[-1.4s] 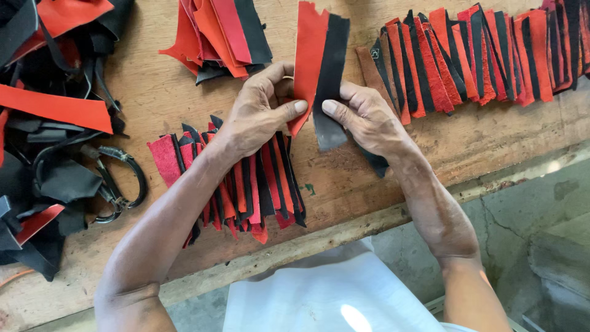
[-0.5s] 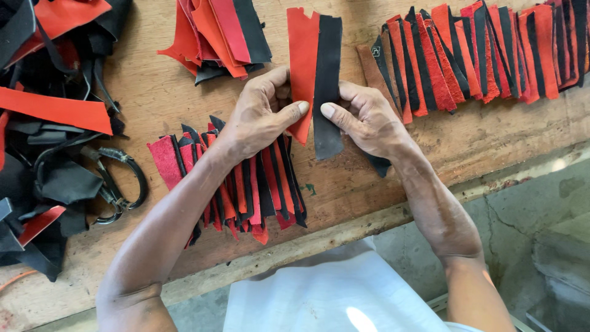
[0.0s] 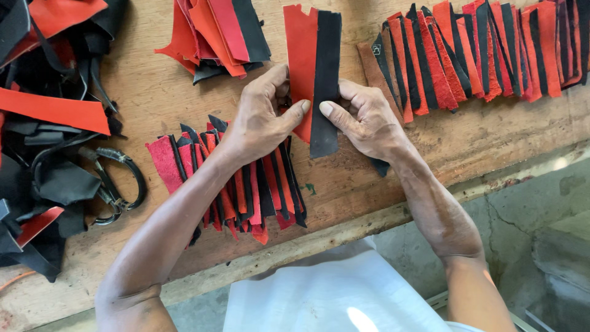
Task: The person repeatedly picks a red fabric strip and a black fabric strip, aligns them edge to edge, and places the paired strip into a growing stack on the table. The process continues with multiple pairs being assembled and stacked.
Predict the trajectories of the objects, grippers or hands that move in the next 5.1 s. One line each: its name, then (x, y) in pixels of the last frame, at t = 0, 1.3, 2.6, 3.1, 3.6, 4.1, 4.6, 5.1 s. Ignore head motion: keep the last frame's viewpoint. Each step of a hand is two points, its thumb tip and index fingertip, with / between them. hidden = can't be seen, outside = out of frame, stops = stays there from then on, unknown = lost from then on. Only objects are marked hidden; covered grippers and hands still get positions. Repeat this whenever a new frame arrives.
red strip with notched end: (301, 69) (301, 60) (308, 57) (307, 57) (304, 57) (309, 60) (316, 55) (321, 52)
black rectangular strip: (325, 81) (324, 75) (330, 72) (330, 72) (328, 71) (331, 73) (338, 67) (339, 67)
left hand: (308, 103)/(313, 72) (309, 100)/(313, 69) (310, 105)/(312, 64) (314, 109)/(315, 66) (312, 111)/(315, 68) (312, 112)/(311, 65) (315, 115)/(316, 79) (314, 109)/(315, 93)
right hand: (323, 106)/(313, 88) (322, 110)/(312, 99) (327, 114)/(316, 102) (326, 115)/(318, 104) (326, 115)/(315, 103) (323, 122)/(316, 101) (321, 116)/(319, 94) (321, 111)/(317, 95)

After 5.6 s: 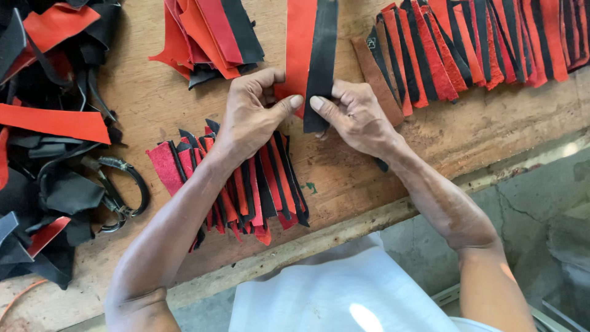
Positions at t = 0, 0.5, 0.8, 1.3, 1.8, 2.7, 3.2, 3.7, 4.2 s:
red strip with notched end: (299, 51) (295, 66) (297, 73) (298, 76) (294, 72) (293, 79) (320, 33) (198, 28) (198, 28)
black rectangular strip: (322, 63) (319, 78) (322, 84) (321, 87) (313, 78) (318, 85) (350, 41) (227, 34) (227, 34)
left hand: (302, 100)/(304, 81) (302, 95)/(306, 81) (300, 101)/(308, 94) (303, 94)/(308, 94) (295, 97)/(296, 79) (297, 105)/(299, 81) (318, 116)/(317, 110) (314, 110)/(312, 106) (289, 154)/(276, 124)
right hand: (314, 101)/(303, 92) (317, 103)/(307, 93) (312, 108)/(302, 93) (317, 98)/(313, 95) (311, 96)/(316, 87) (368, 56)/(372, 57) (358, 32)/(375, 14) (272, 5)/outside (325, 108)/(327, 82)

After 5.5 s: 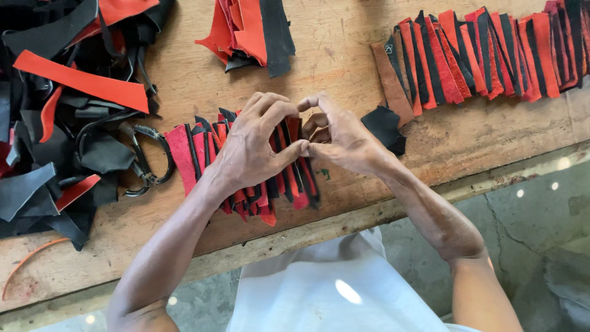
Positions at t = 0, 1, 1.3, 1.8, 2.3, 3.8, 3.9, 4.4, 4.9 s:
red strip with slanted end: hidden hidden hidden (307, 153) (307, 150) (421, 108) (404, 126) (438, 110) (292, 101)
black tapered strip: hidden hidden hidden (314, 154) (314, 153) (439, 110) (419, 129) (455, 107) (313, 105)
left hand: (304, 147)/(296, 113) (293, 145)/(290, 133) (301, 139)/(293, 93) (301, 143)/(292, 110) (301, 139)/(296, 109) (309, 133)/(302, 112) (317, 135)/(310, 110) (287, 188)/(278, 136) (311, 46)/(334, 76)
right hand: (300, 151)/(301, 112) (324, 136)/(326, 109) (309, 143)/(311, 120) (304, 124)/(300, 124) (306, 125)/(301, 125) (447, 77)/(444, 77) (426, 89)/(423, 86) (462, 71)/(440, 85) (301, 125)/(311, 70)

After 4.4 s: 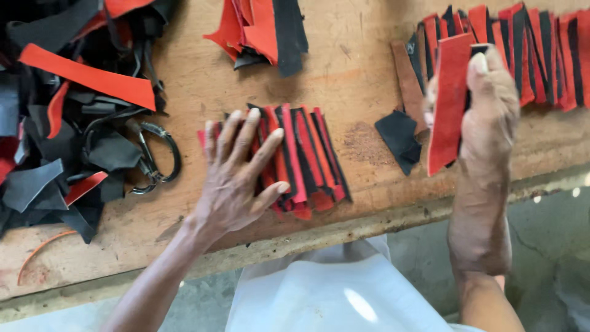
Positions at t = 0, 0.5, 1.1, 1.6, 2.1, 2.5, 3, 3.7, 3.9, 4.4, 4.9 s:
red strip with slanted end: (449, 103) (294, 95) (345, 61) outside outside (366, 7) (347, 67) (344, 74) (344, 74) (342, 73) (341, 84)
black tapered strip: (467, 100) (315, 98) (354, 85) (398, 64) (393, 55) (391, 58) (389, 63) (376, 69) (376, 70) (370, 73) (369, 84)
left hand: (290, 185)/(280, 131) (314, 36)/(338, 67) (327, 70)/(344, 55) (319, 1)/outside (275, 12)/outside (354, 31)/outside (354, 48)/(359, 21) (351, 48)/(353, 20) (350, 48)/(353, 23) (352, 44)/(358, 36) (349, 49)/(357, 44)
right hand: (476, 60)/(452, 76) (303, 119)/(313, 62) (336, 110)/(333, 101) (392, 39)/(403, 37) (397, 36)/(399, 28) (394, 48)/(406, 19) (396, 45)/(407, 20) (380, 50)/(389, 35) (378, 50)/(388, 37) (377, 52)/(381, 41) (375, 47)/(374, 48)

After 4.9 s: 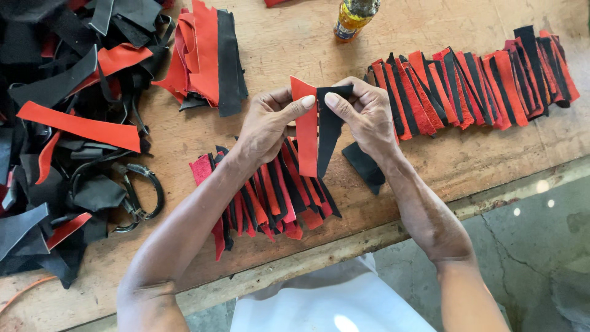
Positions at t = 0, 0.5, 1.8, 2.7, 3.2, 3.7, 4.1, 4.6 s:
red strip with slanted end: (306, 127) (305, 126) (304, 133) (303, 135) (304, 135) (305, 137) (302, 139) (306, 132)
black tapered strip: (329, 125) (330, 124) (328, 132) (325, 133) (328, 135) (326, 136) (323, 139) (326, 131)
left hand: (308, 99)/(315, 95) (306, 99)/(314, 94) (304, 103)/(313, 103) (307, 108)/(313, 106) (310, 113)/(312, 103) (309, 114)/(311, 104) (309, 117)/(312, 107) (310, 115)/(317, 106)
right hand: (329, 96)/(329, 97) (330, 96)/(326, 96) (324, 105)/(328, 106) (322, 109)/(324, 111) (324, 116)/(326, 115) (323, 117)/(325, 116) (318, 119)/(322, 118) (321, 110)/(322, 108)

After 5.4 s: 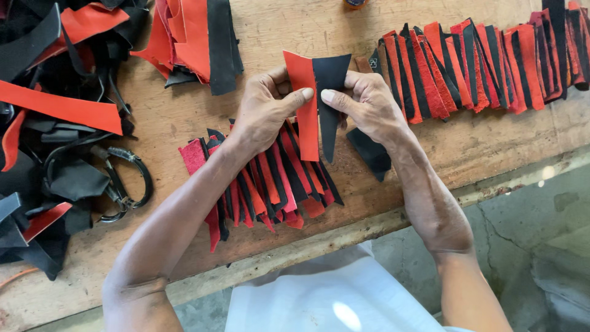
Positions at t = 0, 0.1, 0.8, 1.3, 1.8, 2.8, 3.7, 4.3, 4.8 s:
red strip with slanted end: (305, 106) (306, 106) (304, 97) (306, 101) (304, 97) (309, 86) (303, 77) (303, 80) (308, 73)
black tapered strip: (329, 101) (329, 102) (331, 92) (328, 94) (329, 91) (334, 82) (328, 72) (327, 74) (330, 69)
left hand: (309, 91)/(313, 75) (310, 91)/(314, 75) (311, 96)/(314, 75) (313, 97)/(314, 78) (313, 101)/(314, 74) stops
right hand: (325, 94)/(319, 91) (323, 95)/(318, 91) (325, 97)/(316, 96) (322, 98)/(319, 96) (326, 99)/(320, 102) (328, 104)/(322, 102) (324, 106)/(322, 107) (324, 104)/(324, 112) (326, 97)/(323, 101)

